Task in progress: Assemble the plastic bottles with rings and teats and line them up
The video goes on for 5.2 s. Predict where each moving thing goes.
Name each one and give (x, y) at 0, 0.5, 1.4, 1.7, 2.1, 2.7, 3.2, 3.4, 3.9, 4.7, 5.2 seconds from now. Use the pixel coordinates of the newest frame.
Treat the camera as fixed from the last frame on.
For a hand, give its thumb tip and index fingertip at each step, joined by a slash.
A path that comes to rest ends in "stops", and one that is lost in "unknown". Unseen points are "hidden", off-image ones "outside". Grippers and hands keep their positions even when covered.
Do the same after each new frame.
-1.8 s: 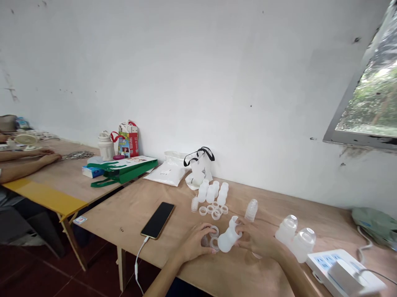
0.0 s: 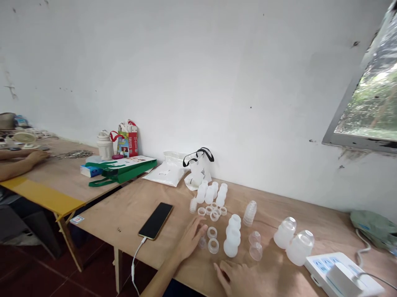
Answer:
clear silicone teat: (202, 243) (202, 243) (202, 243) (204, 241) (206, 240) (211, 240) (212, 245) (212, 245) (212, 245) (213, 247) (212, 249)
left hand: (206, 226)/(207, 222) (199, 227)/(202, 233) (205, 230)/(201, 231) (210, 231)/(205, 241) (213, 245)/(209, 245) (214, 244)/(214, 237) (215, 250)/(215, 245) (216, 253)/(216, 247) (215, 255)/(215, 241) (215, 254)/(213, 246) (215, 253)/(215, 246)
right hand: (220, 262)/(225, 279) (220, 258)/(224, 272) (211, 256)/(208, 256) (214, 255)/(210, 246) (217, 256)/(213, 247) (217, 256)/(213, 249) (215, 254)/(212, 246) (213, 254)/(209, 239) (214, 255)/(211, 243) (213, 253)/(210, 245) (217, 254)/(210, 242)

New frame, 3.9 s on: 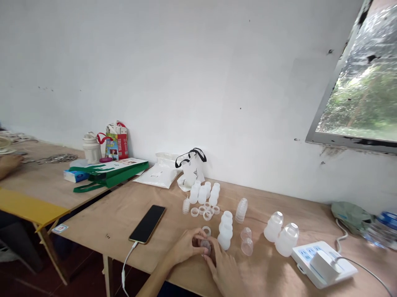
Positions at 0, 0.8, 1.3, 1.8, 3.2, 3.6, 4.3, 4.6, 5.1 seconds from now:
translucent screw ring: (206, 247) (207, 248) (206, 250) (207, 251) (210, 244) (209, 241) (207, 239) (208, 241) (214, 239)
clear silicone teat: (205, 244) (207, 247) (206, 248) (207, 250) (210, 249) (212, 249) (207, 242) (208, 243) (214, 240)
left hand: (209, 254)/(209, 241) (209, 253)/(207, 245) (209, 253)/(209, 245) (212, 267)/(211, 248) (209, 243)/(213, 239) (210, 243)/(212, 238) (210, 244)/(206, 238) (211, 245)/(207, 238) (214, 240)/(216, 236)
right hand: (208, 254)/(205, 243) (207, 253)/(203, 245) (210, 253)/(203, 242) (212, 248)/(208, 252) (213, 249)/(214, 255) (212, 248)/(213, 255) (211, 249)/(208, 239) (212, 249)/(207, 245) (217, 248)/(210, 246)

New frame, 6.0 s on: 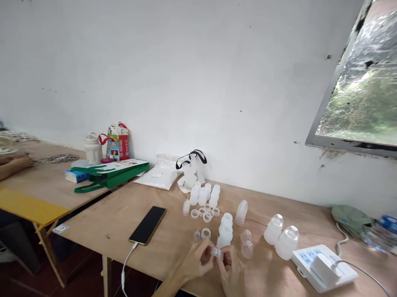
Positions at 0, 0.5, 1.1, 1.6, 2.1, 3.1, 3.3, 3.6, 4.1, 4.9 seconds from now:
translucent screw ring: (216, 252) (215, 254) (212, 242) (213, 242) (214, 244) (215, 238) (215, 242) (210, 234) stops
clear silicone teat: (216, 249) (215, 248) (212, 241) (213, 242) (214, 246) (215, 233) (216, 237) (210, 234) stops
left hand: (212, 258)/(214, 255) (210, 260)/(209, 259) (211, 238)/(204, 248) (211, 239)/(207, 245) (212, 243)/(207, 251) (210, 238)/(213, 240) (213, 242)/(216, 241) (211, 231)/(206, 243) (209, 232)/(205, 245) (206, 232)/(203, 243)
right hand: (216, 254)/(218, 260) (214, 253)/(217, 262) (216, 247)/(212, 237) (217, 246)/(214, 237) (215, 241)/(215, 246) (216, 246)/(216, 232) (219, 246)/(216, 238) (216, 246)/(214, 234) (214, 250)/(208, 230) (211, 253)/(205, 231)

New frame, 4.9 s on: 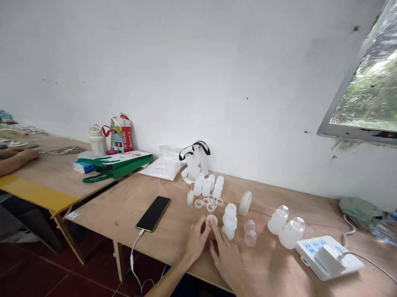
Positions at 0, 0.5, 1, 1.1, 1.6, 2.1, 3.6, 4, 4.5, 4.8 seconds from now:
translucent screw ring: (212, 221) (207, 220) (219, 231) (218, 231) (219, 232) (207, 219) (212, 232) (215, 233) (212, 234) (226, 231)
clear silicone teat: (212, 222) (207, 220) (219, 232) (218, 232) (219, 233) (207, 219) (211, 236) (214, 236) (212, 235) (226, 229)
left hand: (209, 222)/(207, 232) (205, 219)/(200, 228) (217, 230)/(212, 239) (217, 231)/(213, 241) (216, 231)/(211, 242) (208, 217)/(204, 230) (212, 232)/(208, 243) (215, 234)/(213, 241) (212, 233)/(209, 240) (220, 250)/(217, 246)
right hand: (214, 241)/(208, 220) (217, 236)/(215, 230) (221, 230)/(217, 223) (220, 230)/(215, 227) (220, 231)/(214, 232) (214, 238)/(214, 218) (214, 236)/(212, 232) (214, 235)/(216, 236) (212, 236)/(206, 231) (227, 230)/(220, 225)

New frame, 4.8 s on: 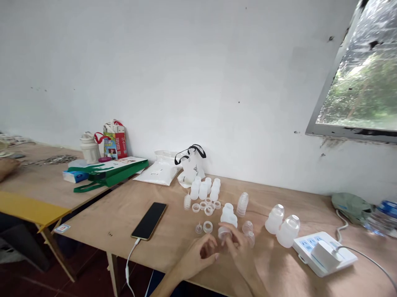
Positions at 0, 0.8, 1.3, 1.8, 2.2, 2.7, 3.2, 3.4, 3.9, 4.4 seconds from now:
frosted plastic baby bottle: (230, 224) (230, 224) (230, 224) (226, 236) (214, 235) (208, 230) (206, 235) (206, 236) (209, 235) (212, 237)
translucent screw ring: (224, 233) (232, 220) (233, 221) (229, 223) (225, 224) (222, 227) (222, 237) (222, 237) (224, 233) (227, 236)
clear silicone teat: (224, 231) hidden hidden hidden (228, 221) (226, 227) (227, 238) (227, 237) (229, 232) hidden
left hand: (218, 253)/(216, 249) (216, 247)/(214, 253) (217, 247)/(215, 253) (216, 244)/(214, 241) (216, 244)/(213, 232) (207, 232)/(202, 225) (204, 228)/(202, 229) (204, 229)/(202, 231) (210, 239)/(204, 231) (214, 245)/(207, 231)
right hand: (225, 232)/(218, 227) (231, 221)/(227, 212) (232, 223)/(225, 218) (226, 227)/(224, 223) (224, 227)/(223, 222) (222, 235)/(221, 218) (221, 242)/(219, 233) (221, 243)/(219, 234) (224, 235)/(221, 225) (223, 228)/(223, 233)

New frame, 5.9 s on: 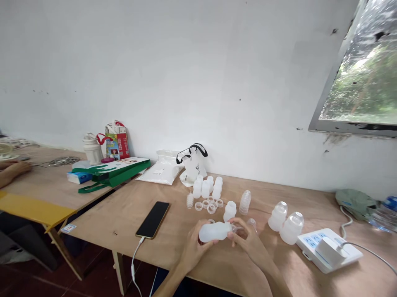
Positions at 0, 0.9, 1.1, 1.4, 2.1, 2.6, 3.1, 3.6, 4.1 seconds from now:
frosted plastic baby bottle: (214, 232) (216, 233) (217, 238) (215, 235) (212, 235) (212, 231) (216, 240) (212, 231) (211, 228)
translucent screw ring: (230, 230) (231, 231) (232, 237) (230, 233) (229, 236) (228, 229) (232, 240) (227, 229) (227, 221)
clear silicone teat: (234, 229) (236, 230) (237, 237) (234, 232) (234, 235) (232, 228) (232, 228) (231, 228) (231, 218)
left hand: (218, 240)/(212, 226) (219, 242)/(214, 227) (222, 248)/(215, 232) (220, 245)/(213, 229) (213, 234)/(211, 237) (216, 239)/(208, 231) (219, 246)/(212, 232) (216, 240)/(209, 229) (213, 235)/(207, 226)
right hand: (227, 231)/(227, 227) (231, 232)/(229, 224) (232, 236)/(231, 233) (230, 231)/(227, 228) (226, 241)/(223, 231) (225, 231)/(221, 226) (227, 223)/(226, 236) (225, 226)/(220, 224) (227, 230)/(226, 215)

